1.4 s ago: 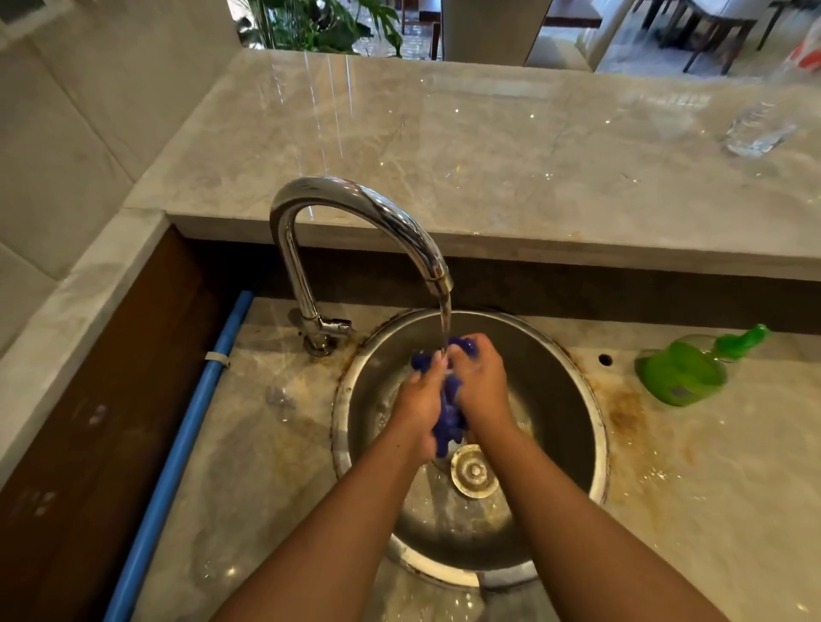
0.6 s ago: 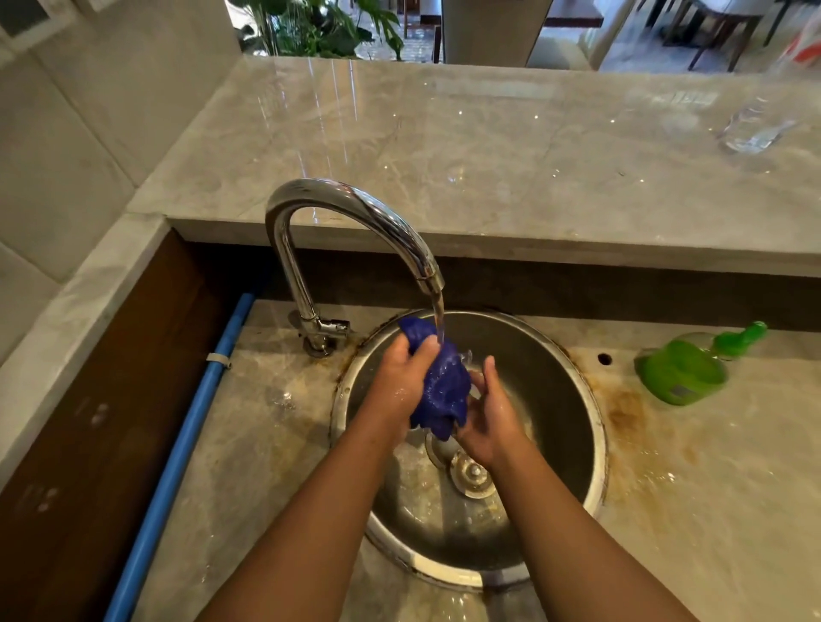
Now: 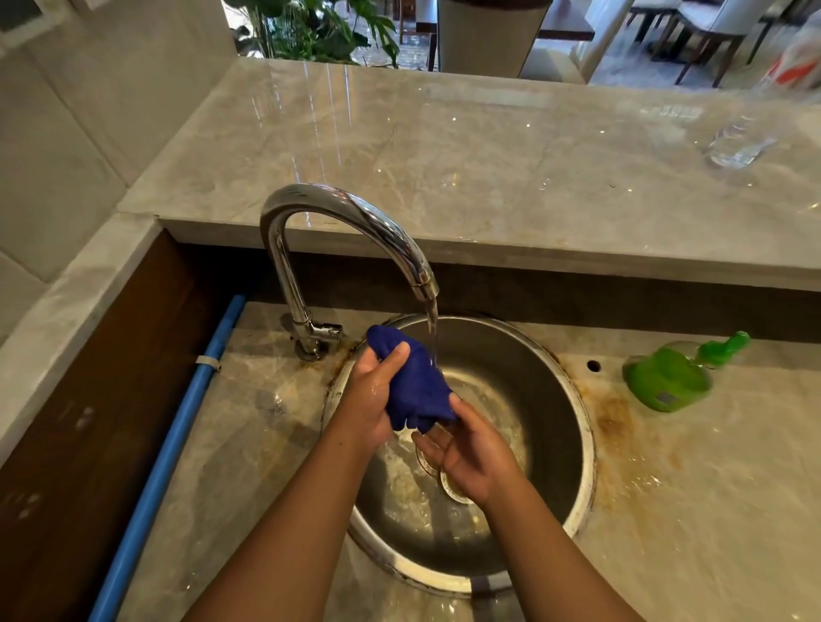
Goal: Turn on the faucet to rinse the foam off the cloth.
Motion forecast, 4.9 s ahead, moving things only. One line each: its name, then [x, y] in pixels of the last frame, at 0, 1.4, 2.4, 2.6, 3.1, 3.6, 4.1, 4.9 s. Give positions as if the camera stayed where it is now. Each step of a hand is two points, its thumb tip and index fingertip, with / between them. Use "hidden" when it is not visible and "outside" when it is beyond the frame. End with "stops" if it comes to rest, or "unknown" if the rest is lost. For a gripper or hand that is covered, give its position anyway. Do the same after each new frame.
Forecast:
blue cloth: [414, 385] [433, 376] [428, 354] [430, 356] [432, 390] [414, 383] [427, 384] [430, 389]
left hand: [410, 350]/[410, 340] [409, 355]/[440, 371] [419, 351]/[423, 352] [418, 345]/[428, 354] [428, 354]/[417, 339] [404, 342]/[402, 328] [422, 355]/[420, 331] [419, 360]/[412, 332]
right hand: [441, 400]/[429, 396] [445, 351]/[438, 340] [430, 346]/[428, 355] [440, 342]/[430, 357] [437, 365]/[427, 369] [475, 371]/[459, 375] [448, 358]/[430, 363] [461, 357]/[427, 368]

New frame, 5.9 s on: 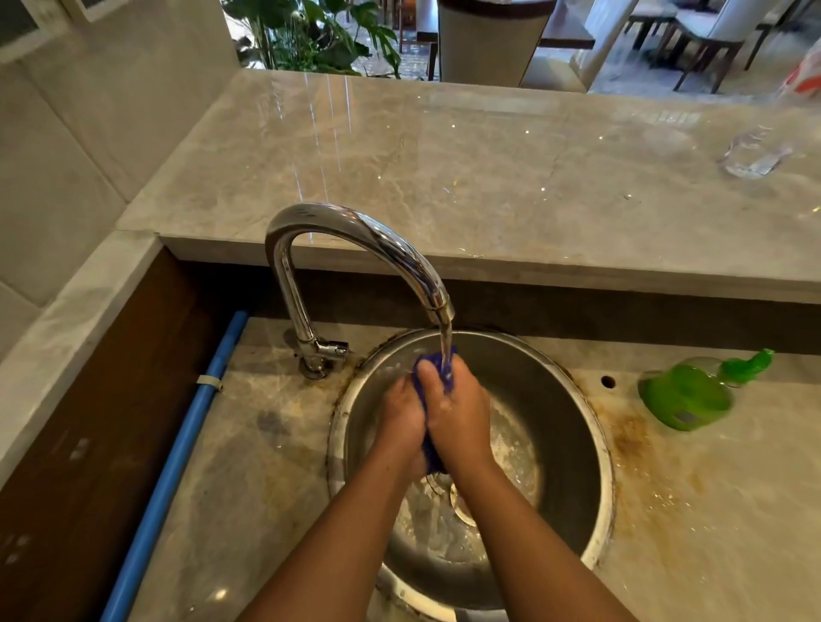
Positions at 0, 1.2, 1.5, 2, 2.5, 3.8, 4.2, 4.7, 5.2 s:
blue cloth: [427, 391] [438, 394] [447, 385] [432, 352] [453, 367] [448, 362] [434, 358] [444, 397] [446, 407]
left hand: [422, 367]/[447, 378] [418, 359]/[421, 360] [436, 361]/[454, 361] [413, 332]/[426, 339] [431, 342]/[444, 349] [428, 343]/[440, 352] [426, 342]/[436, 346] [428, 362]/[418, 346] [450, 388]/[440, 360]
right hand: [426, 362]/[425, 380] [456, 358]/[447, 365] [461, 321]/[456, 334] [453, 333]/[444, 341] [466, 319]/[465, 326] [462, 325]/[456, 338] [447, 342]/[442, 356] [476, 354]/[472, 347] [482, 382]/[421, 384]

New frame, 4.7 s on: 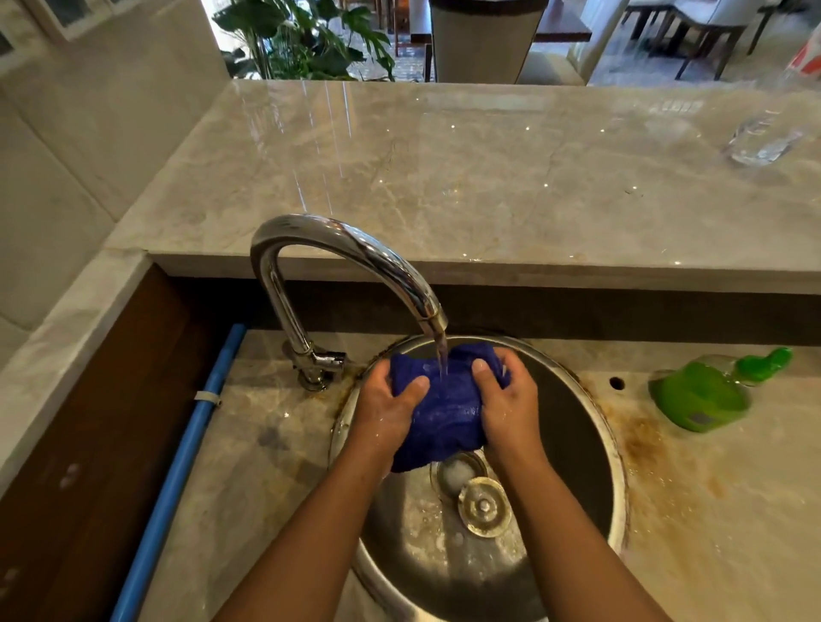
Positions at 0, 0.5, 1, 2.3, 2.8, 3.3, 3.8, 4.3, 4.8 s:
blue cloth: [445, 408] [448, 417] [433, 420] [448, 423] [446, 409] [447, 404] [425, 393] [437, 375] [442, 384]
left hand: [427, 372]/[416, 355] [451, 398]/[440, 369] [422, 372]/[416, 360] [456, 380]/[428, 350] [422, 370]/[427, 365] [437, 368]/[458, 378] [432, 365]/[452, 382] [427, 367]/[452, 390] [429, 360]/[446, 378]
right hand: [477, 361]/[472, 354] [485, 390]/[422, 393] [444, 383]/[445, 370] [460, 384]/[444, 390] [473, 368]/[460, 370] [453, 348]/[446, 375] [430, 355]/[427, 376] [422, 355]/[415, 386] [423, 371]/[418, 390]

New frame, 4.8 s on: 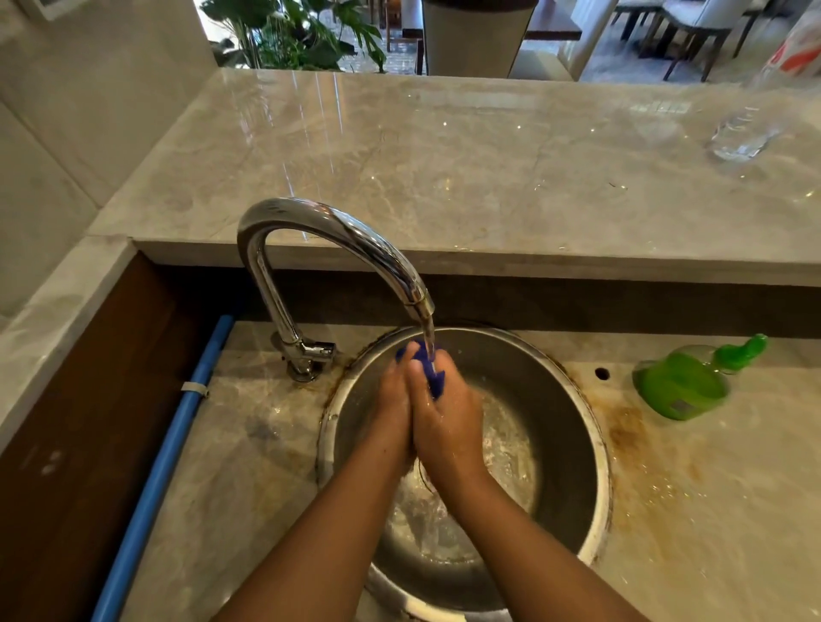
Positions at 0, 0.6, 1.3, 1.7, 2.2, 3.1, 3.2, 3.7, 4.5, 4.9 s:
blue cloth: [430, 372] [440, 364] [438, 401] [426, 392] [428, 388] [420, 372] [424, 361] [424, 361] [438, 388] [436, 397]
left hand: [417, 349]/[434, 367] [415, 347]/[439, 362] [433, 357]/[445, 362] [413, 335]/[442, 356] [421, 341]/[445, 359] [402, 333]/[420, 356] [409, 345]/[429, 361] [406, 331]/[428, 354] [426, 337]/[437, 348] [429, 352]/[436, 361]
right hand: [411, 359]/[406, 378] [426, 349]/[417, 375] [446, 332]/[440, 357] [430, 332]/[421, 359] [431, 338]/[425, 368] [404, 353]/[395, 388] [404, 342]/[400, 382] [404, 346]/[399, 362] [456, 335]/[449, 358] [444, 333]/[437, 358]

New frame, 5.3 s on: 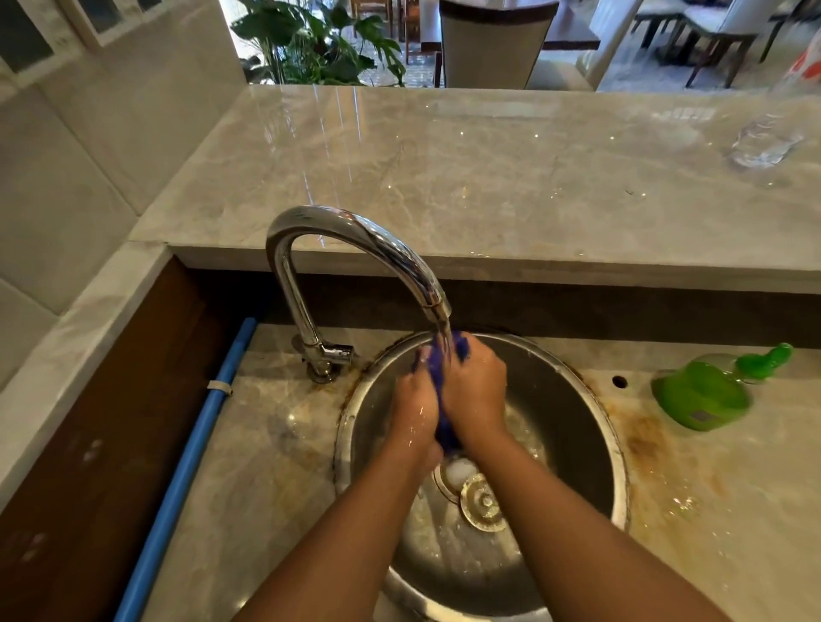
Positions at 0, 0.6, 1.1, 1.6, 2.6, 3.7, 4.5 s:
blue cloth: [440, 387] [456, 396] [438, 406] [423, 388] [437, 392] [453, 393] [454, 394]
left hand: [438, 351]/[463, 370] [447, 349]/[461, 358] [428, 357]/[447, 369] [430, 352]/[458, 367] [430, 341]/[456, 360] [440, 344]/[455, 353] [456, 382]/[448, 356]
right hand: [444, 333]/[439, 360] [462, 337]/[455, 365] [443, 339]/[436, 366] [432, 329]/[426, 366] [438, 336]/[429, 375] [457, 327]/[451, 356] [486, 372]/[432, 377]

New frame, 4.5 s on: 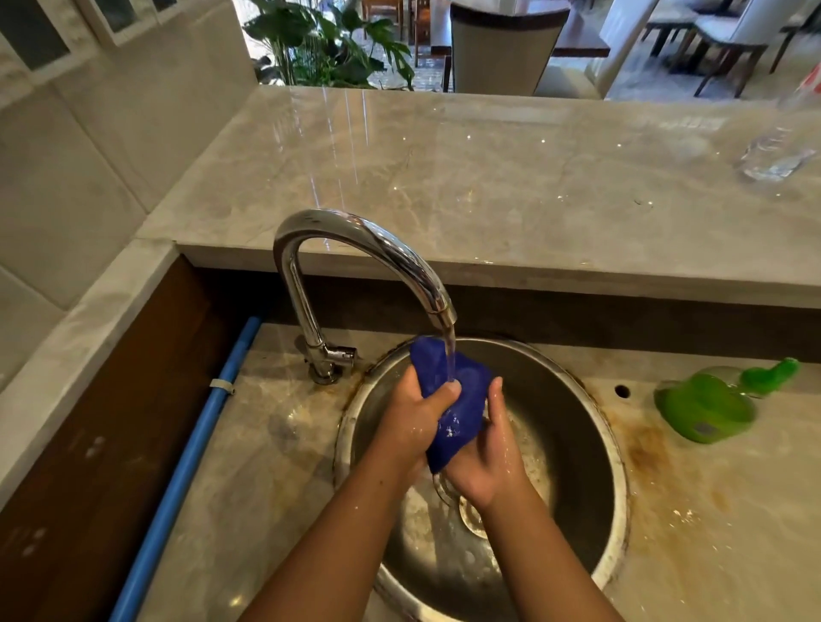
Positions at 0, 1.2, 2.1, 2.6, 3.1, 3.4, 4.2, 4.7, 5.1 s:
blue cloth: [457, 400] [442, 380] [443, 393] [425, 404] [463, 436] [460, 397] [443, 423] [447, 421] [449, 418]
left hand: [459, 388]/[451, 361] [423, 362]/[421, 347] [441, 372]/[442, 348] [417, 360]/[400, 336] [462, 431]/[447, 354] [405, 381]/[408, 379] [430, 391]/[420, 381] [424, 399]/[421, 387] [433, 393]/[441, 387]
right hand: [489, 379]/[435, 382] [455, 353]/[452, 360] [480, 356]/[437, 371] [449, 384]/[456, 373] [448, 393]/[431, 399] [470, 374]/[453, 370] [463, 385]/[456, 383] [465, 370]/[464, 361] [453, 373]/[444, 349]

